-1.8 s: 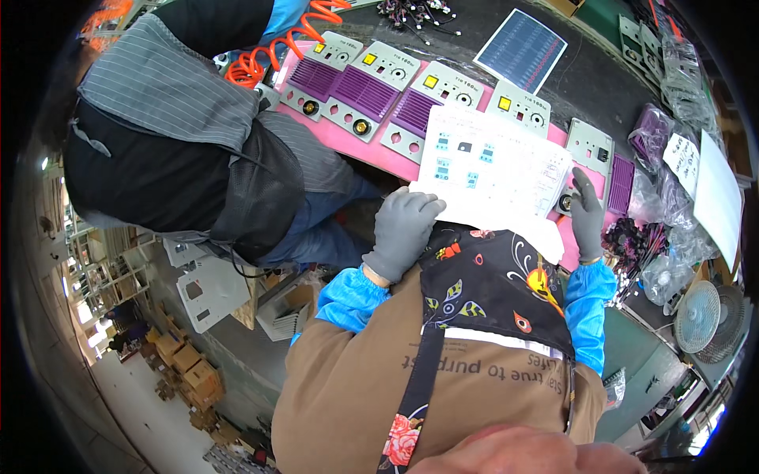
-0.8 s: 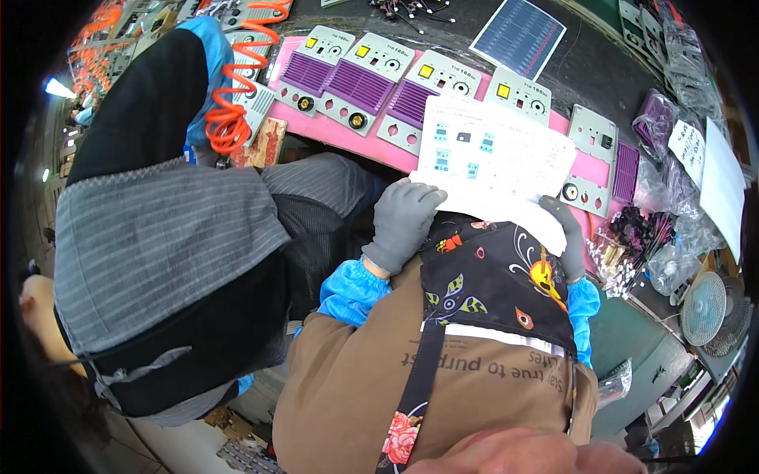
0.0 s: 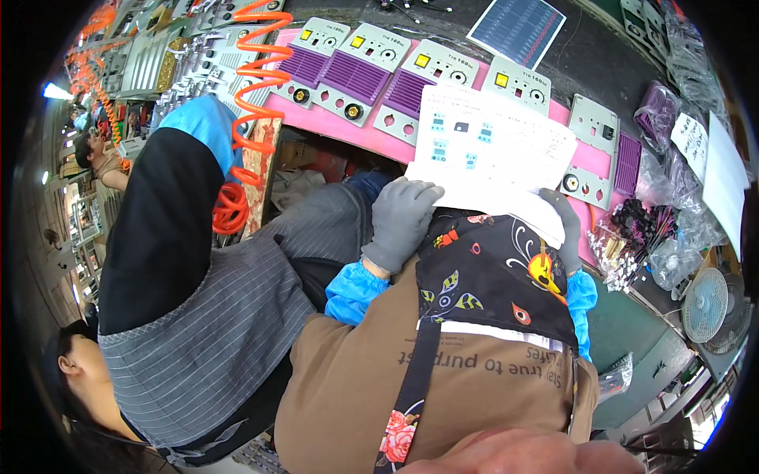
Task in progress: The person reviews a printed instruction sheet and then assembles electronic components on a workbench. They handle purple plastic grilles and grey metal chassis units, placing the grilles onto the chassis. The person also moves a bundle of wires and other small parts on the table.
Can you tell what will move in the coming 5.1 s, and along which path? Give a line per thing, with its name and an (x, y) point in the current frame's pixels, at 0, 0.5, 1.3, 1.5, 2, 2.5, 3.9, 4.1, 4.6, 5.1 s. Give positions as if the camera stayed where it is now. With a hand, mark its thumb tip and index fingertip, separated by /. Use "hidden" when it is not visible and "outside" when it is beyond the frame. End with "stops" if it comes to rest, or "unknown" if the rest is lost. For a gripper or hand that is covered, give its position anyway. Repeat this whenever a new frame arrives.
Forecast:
left hand: (432, 207)/(439, 191) (432, 203)/(440, 189) (430, 201)/(439, 185) (429, 201)/(439, 186) (429, 204)/(438, 189) (405, 178)/(407, 153) (420, 146)/(403, 127) (434, 137)/(422, 117) (436, 151)/(432, 135) (434, 140)/(437, 124)

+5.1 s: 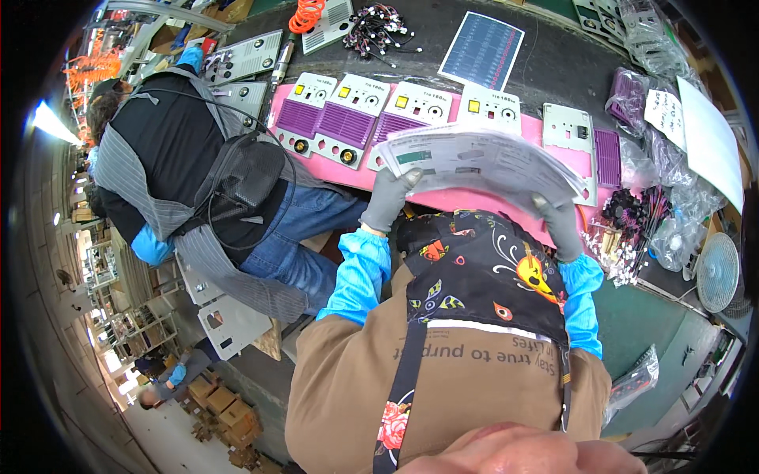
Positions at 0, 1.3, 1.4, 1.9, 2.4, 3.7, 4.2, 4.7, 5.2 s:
stack of printed instruction sheets: (484, 164) (473, 152) (473, 150) (474, 148) (477, 149) (474, 154) (468, 144) (470, 127) (464, 141)
left hand: (420, 170)/(421, 156) (508, 147)/(510, 118) (507, 152)/(511, 126) (482, 166)/(504, 155) (497, 149)/(507, 120) (451, 170)/(443, 140) (458, 162)/(454, 137) (495, 142)/(509, 145) (487, 168)/(492, 158)
right hand: (535, 197)/(534, 180) (530, 183)/(546, 158) (531, 185)/(546, 162) (526, 186)/(539, 166) (513, 185)/(518, 158) (533, 154)/(541, 119) (530, 157)/(526, 140) (552, 157)/(551, 137) (528, 158)/(540, 131)

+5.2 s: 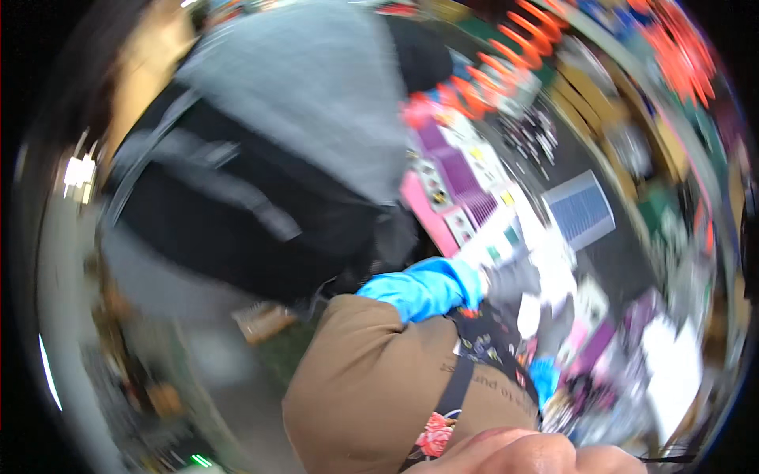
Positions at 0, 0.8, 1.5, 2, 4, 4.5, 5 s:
stack of printed instruction sheets: (522, 263) (519, 275) (525, 276) (525, 278) (529, 275) (520, 287) (527, 287)
left hand: (525, 293)/(533, 290) (506, 303)/(517, 306) (523, 292)/(535, 294) (525, 284)/(536, 287) (515, 308)/(530, 312) (544, 257)/(561, 237) (527, 259)/(546, 233)
right hand: (548, 308)/(571, 297) (550, 305)/(570, 303) (546, 304)/(550, 314) (552, 311)/(560, 301) (551, 345)/(554, 321) (550, 321)/(548, 314) (539, 331)/(555, 311)

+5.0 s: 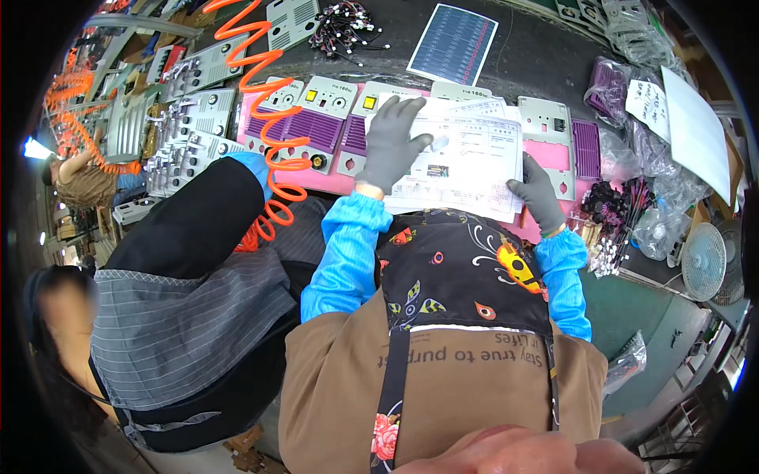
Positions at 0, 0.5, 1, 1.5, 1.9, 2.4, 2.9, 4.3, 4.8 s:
stack of printed instruction sheets: (457, 160) (451, 159) (446, 152) (462, 154) (484, 130) (450, 149) (457, 151) (481, 151) (471, 170)
left hand: (428, 138)/(420, 99) (471, 140)/(484, 118) (380, 152)/(351, 135) (411, 160)/(411, 146) (407, 145)/(407, 127) (381, 138)/(387, 131) (395, 154)/(395, 133) (412, 157)/(428, 135) (384, 154)/(400, 139)
right hand: (510, 185)/(510, 152) (503, 180)/(506, 152) (595, 183)/(594, 174) (613, 186)/(613, 179) (561, 147)/(559, 130) (520, 155)/(507, 146) (514, 171)/(514, 155) (560, 159)/(555, 136) (563, 168)/(563, 148)

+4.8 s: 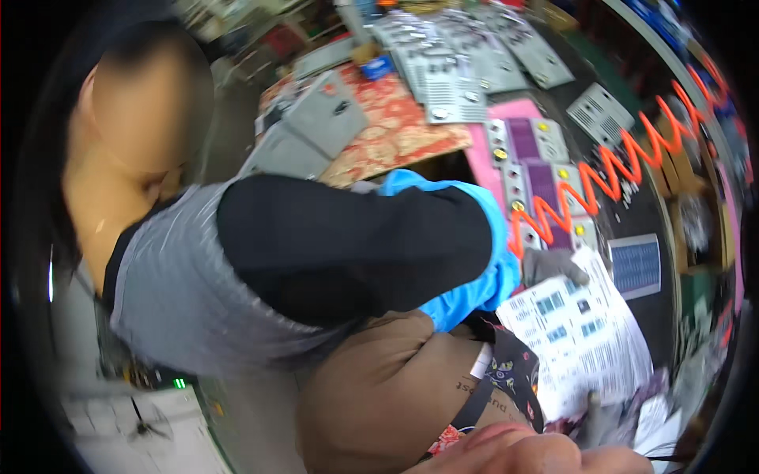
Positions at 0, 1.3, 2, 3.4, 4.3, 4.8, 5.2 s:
stack of printed instruction sheets: (576, 334) (665, 311) (656, 303) stops
left hand: (585, 279)/(585, 277) (536, 258)/(539, 243) (548, 302)/(561, 287) (563, 286)/(560, 279) (546, 291)/(548, 282) (541, 296)/(544, 283) (539, 305)/(551, 290)
right hand: (603, 389)/(609, 380) (663, 355)/(663, 347) (636, 373)/(639, 330) outside/(621, 468) (562, 340)/(588, 330) (565, 334)/(585, 328) (561, 340)/(574, 337)

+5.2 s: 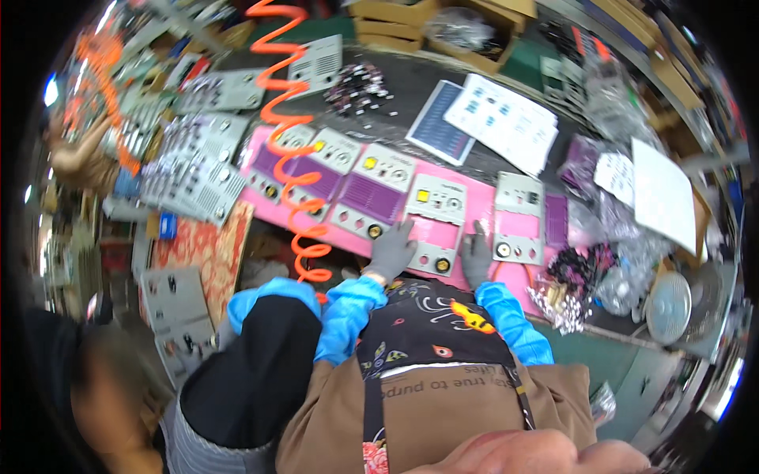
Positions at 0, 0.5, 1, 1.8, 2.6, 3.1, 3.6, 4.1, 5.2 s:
purple plastic grille: (556, 220) (556, 220) (556, 220) (556, 220) (464, 215) (450, 231) (441, 209) (464, 249) (436, 235)
left hand: (413, 243)/(410, 222) (410, 248)/(411, 230) (421, 253)/(421, 230) (419, 232)/(420, 207) (413, 213)/(411, 199) (418, 214)/(418, 200) (401, 210)/(398, 198) (433, 248)/(450, 251) (404, 234)/(404, 229)
right hand: (467, 238)/(475, 222) (476, 252)/(484, 235) (565, 218)/(581, 208) (579, 219)/(588, 214) (486, 217)/(476, 223) (473, 223)/(461, 229) (480, 233)/(466, 223) (469, 236)/(445, 231) (460, 244)/(470, 228)

